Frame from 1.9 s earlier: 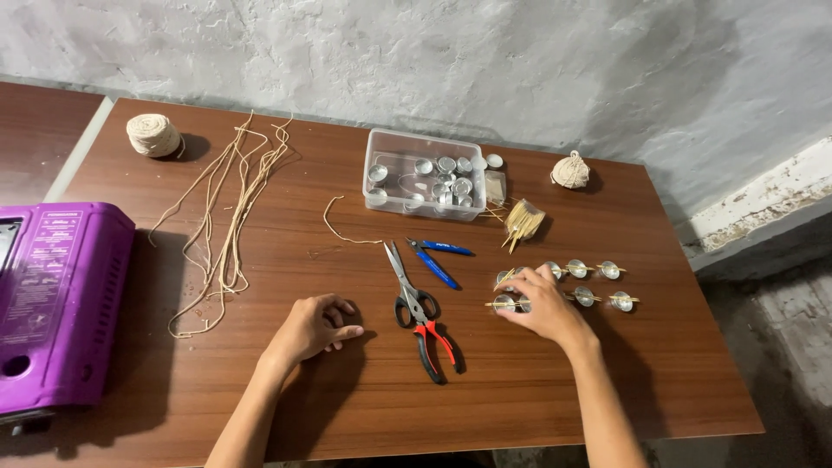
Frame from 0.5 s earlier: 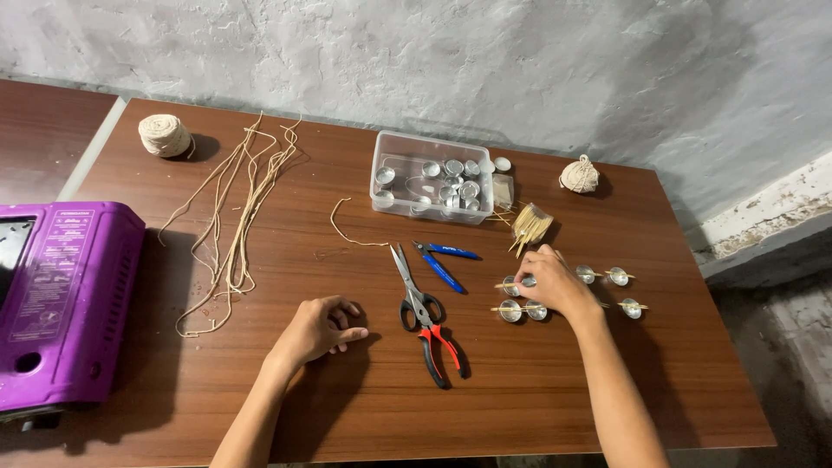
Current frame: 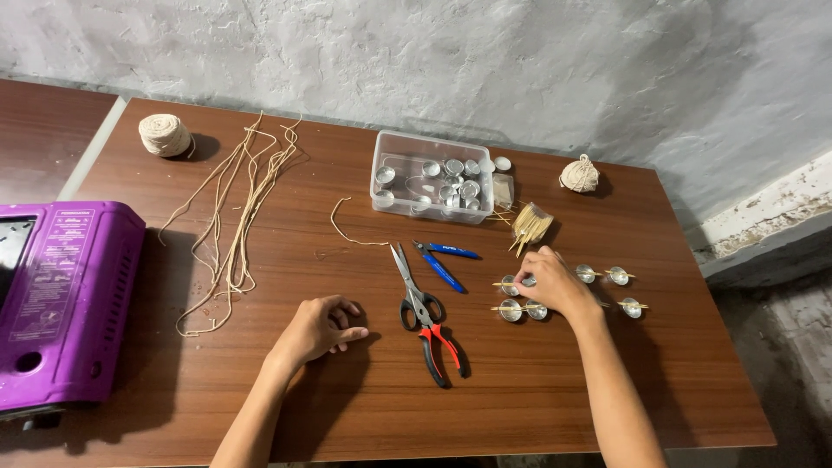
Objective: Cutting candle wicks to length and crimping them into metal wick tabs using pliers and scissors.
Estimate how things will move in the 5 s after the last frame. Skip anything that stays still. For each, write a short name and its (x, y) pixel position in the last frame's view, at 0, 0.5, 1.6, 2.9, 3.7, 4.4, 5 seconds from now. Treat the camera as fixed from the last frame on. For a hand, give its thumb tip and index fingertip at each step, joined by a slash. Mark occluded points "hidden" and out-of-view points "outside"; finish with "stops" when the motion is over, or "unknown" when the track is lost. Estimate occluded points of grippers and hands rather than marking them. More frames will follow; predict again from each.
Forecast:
black-handled scissors: (413, 292) (413, 292) (413, 292) (404, 280) (383, 281) stops
red and black needle-nose pliers: (433, 337) (433, 337) (433, 337) (425, 323) (436, 334) (456, 306) (453, 292)
empty aluminum tealight cup: hidden hidden (441, 169) (428, 341) (437, 355) (456, 322) (448, 306)
left hand: (363, 333)/(355, 318) (363, 335)/(355, 318) (363, 282)/(358, 274) (417, 337)/(425, 285) (407, 321)/(400, 274) (383, 310)/(377, 294) (388, 318)/(389, 303)
right hand: (518, 288)/(522, 287) (517, 289)/(521, 286) (437, 179)/(434, 161) (421, 356)/(432, 325) (431, 361)/(434, 344) (450, 330)/(457, 308) (442, 315)/(451, 292)

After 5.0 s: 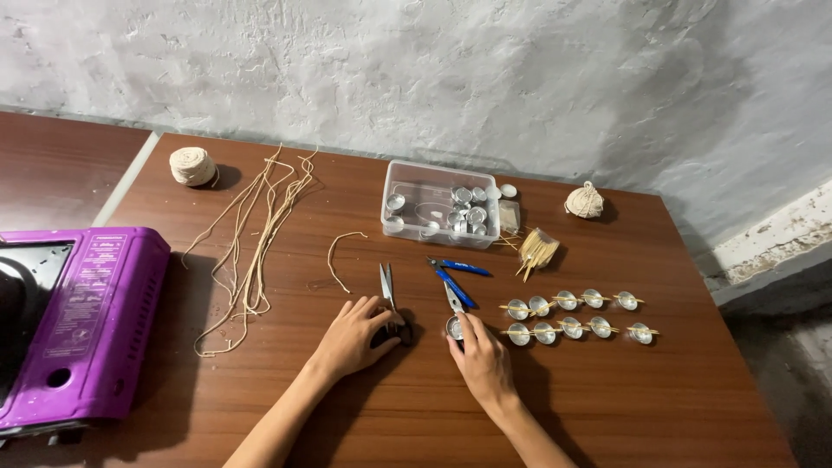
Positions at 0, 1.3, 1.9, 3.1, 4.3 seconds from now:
empty aluminum tealight cup: (456, 328) (445, 329) (430, 345) (354, 332) (357, 334)
left hand: (398, 339)/(399, 324) (407, 348)/(398, 330) (412, 350)/(403, 331) (358, 347)/(344, 326) (326, 283)/(320, 278)
right hand: (450, 338)/(459, 314) (434, 340)/(446, 315) (420, 365)/(433, 327) (450, 357)/(455, 328) (412, 331)/(408, 316)

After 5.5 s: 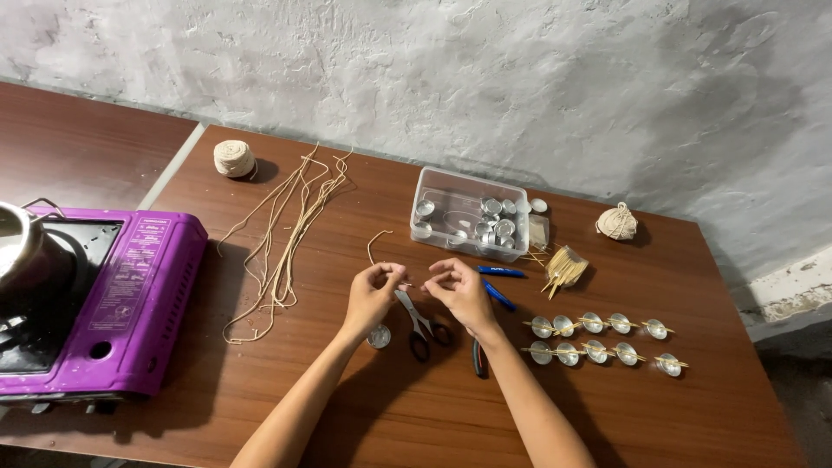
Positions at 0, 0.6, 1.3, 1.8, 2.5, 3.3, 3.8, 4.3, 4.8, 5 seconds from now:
blue-handled flush cutters: (499, 281) (499, 281) (499, 281) (499, 281) (491, 277) (433, 301) (438, 299) (437, 300) (434, 296) (436, 294)
short piece of wick: (412, 286) (411, 285) (406, 289) (414, 269) stops
left hand: (405, 269)/(406, 270) (401, 275)/(393, 253) (411, 282)/(401, 259) (418, 281)/(417, 273) (417, 279)/(415, 266) stops
right hand: (424, 285)/(427, 267) (424, 289)/(424, 280) (406, 302)/(404, 294) (429, 298)/(429, 287) (491, 297)/(497, 270) (437, 294)/(426, 308) (438, 289)/(435, 312) (434, 294)/(432, 317) (436, 290)/(438, 316) (434, 287)/(444, 313)

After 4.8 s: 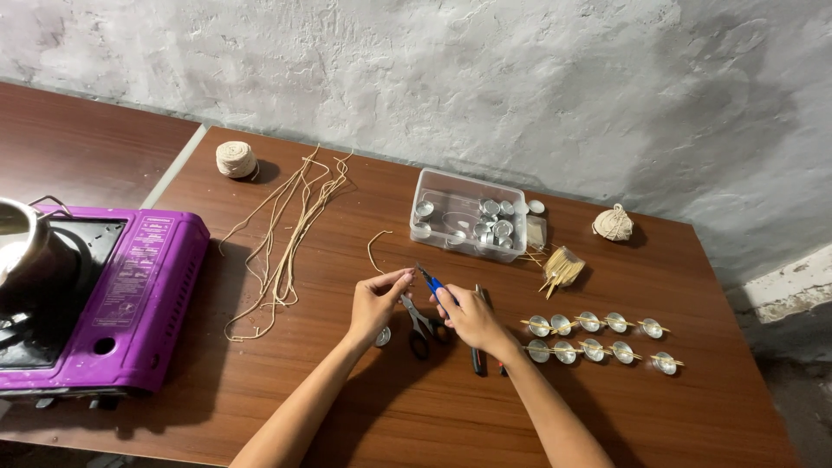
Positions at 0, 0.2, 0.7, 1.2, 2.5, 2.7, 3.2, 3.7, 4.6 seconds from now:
blue-handled flush cutters: (437, 289) (438, 287) (427, 283) (435, 277) (465, 266) (481, 264) stops
empty aluminum tealight cup: (381, 335) (381, 335) (381, 335) (381, 335) (380, 332) (379, 327) (377, 322) (391, 306) (423, 286)
short piece of wick: (413, 269) (412, 270) (400, 267) (371, 269) hidden hidden hidden hidden hidden
left hand: (412, 277)/(412, 266) (412, 277)/(412, 266) (398, 276)/(399, 266) (365, 274)/(368, 268) (383, 354)/(379, 321) (384, 349)/(379, 323) (383, 350)/(385, 315) (396, 326)/(390, 296) (425, 304)/(426, 274)
right hand: (437, 286)/(439, 312) (435, 284)/(445, 309) (425, 281)/(432, 300) (433, 277)/(440, 300) (467, 276)/(470, 256) (447, 282)/(444, 271) (435, 289)/(441, 289) (446, 301)/(450, 300) (457, 305)/(458, 302)

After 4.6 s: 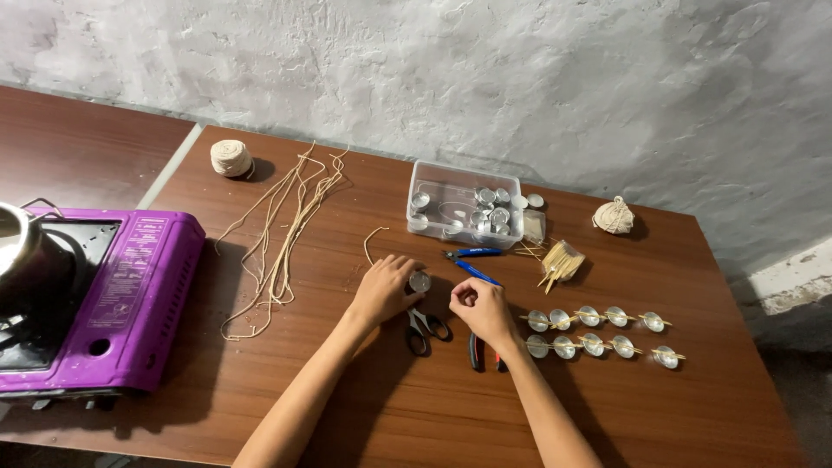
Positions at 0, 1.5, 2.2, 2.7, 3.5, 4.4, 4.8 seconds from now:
wooden toothpick: hidden hidden hidden (534, 279) (523, 274) (439, 290) (444, 285)
left hand: (421, 299)/(421, 269) (404, 288)/(401, 285) (402, 290)/(401, 285) (404, 290)/(403, 285) (411, 291)/(410, 287) (435, 297)/(435, 289) (434, 300)/(438, 290)
right hand: (453, 300)/(454, 296) (547, 281)/(538, 278) (532, 278)/(534, 271) (543, 286)/(546, 284) (527, 280)/(526, 275) (433, 306)/(430, 299) (443, 302)/(435, 292)

